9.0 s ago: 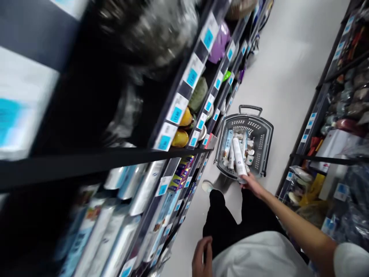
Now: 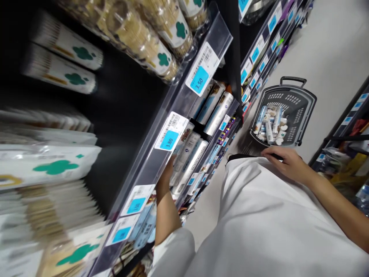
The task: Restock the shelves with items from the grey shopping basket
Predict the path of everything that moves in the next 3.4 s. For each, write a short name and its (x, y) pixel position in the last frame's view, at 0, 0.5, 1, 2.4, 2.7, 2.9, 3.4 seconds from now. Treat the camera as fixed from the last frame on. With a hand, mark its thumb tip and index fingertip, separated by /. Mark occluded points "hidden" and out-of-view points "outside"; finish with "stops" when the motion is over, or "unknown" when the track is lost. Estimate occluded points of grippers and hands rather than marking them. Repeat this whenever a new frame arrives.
blue and white plastic wrap roll: (269, 132) (269, 132) (269, 132) (272, 129) (278, 129) (286, 131) (282, 174)
right hand: (267, 156)/(261, 156) (269, 151)/(263, 152) (283, 146)/(277, 147) (270, 133)/(271, 134) (281, 137)/(280, 135) (299, 145)/(294, 140) (337, 170)/(306, 159)

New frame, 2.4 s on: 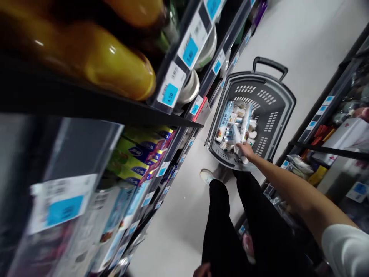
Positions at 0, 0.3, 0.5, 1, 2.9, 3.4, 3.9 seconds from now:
blue and white plastic wrap roll: (239, 142) (246, 170) outside hidden hidden hidden hidden
right hand: (237, 144)/(238, 145) (250, 176)/(249, 165) outside/(279, 229) unknown

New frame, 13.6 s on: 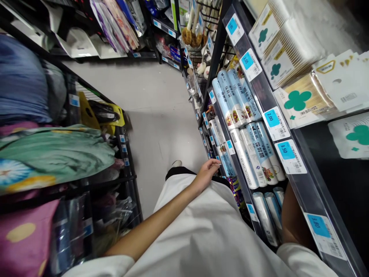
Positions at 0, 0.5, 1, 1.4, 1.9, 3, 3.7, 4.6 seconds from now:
grey shopping basket: hidden hidden hidden (209, 252) (209, 252) (203, 243) (195, 221) (195, 221)
white wrapped roll: hidden hidden hidden hidden hidden (218, 242) (212, 222) hidden
left hand: (220, 165)/(221, 163) (215, 161)/(217, 160) (196, 153)/(199, 154) (187, 154)/(188, 156) (198, 187)/(198, 186) (205, 236)/(203, 234) (209, 221)/(214, 219) unknown

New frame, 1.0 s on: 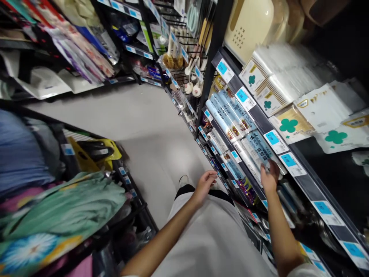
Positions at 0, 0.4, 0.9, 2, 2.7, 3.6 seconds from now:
grey shopping basket: hidden (242, 251) (242, 251) (229, 244) (215, 226) (215, 226)
white wrapped roll: hidden hidden hidden (243, 239) (231, 222) hidden
left hand: (216, 175)/(217, 174) (207, 177)/(206, 178) (223, 201)/(221, 200) (231, 238)/(229, 236) (228, 222)/(232, 219) unknown
right hand: (263, 163)/(267, 160) (237, 207)/(236, 205) (232, 264)/(227, 264) (224, 261)/(215, 252) (218, 253)/(218, 249) (233, 272)/(231, 265)

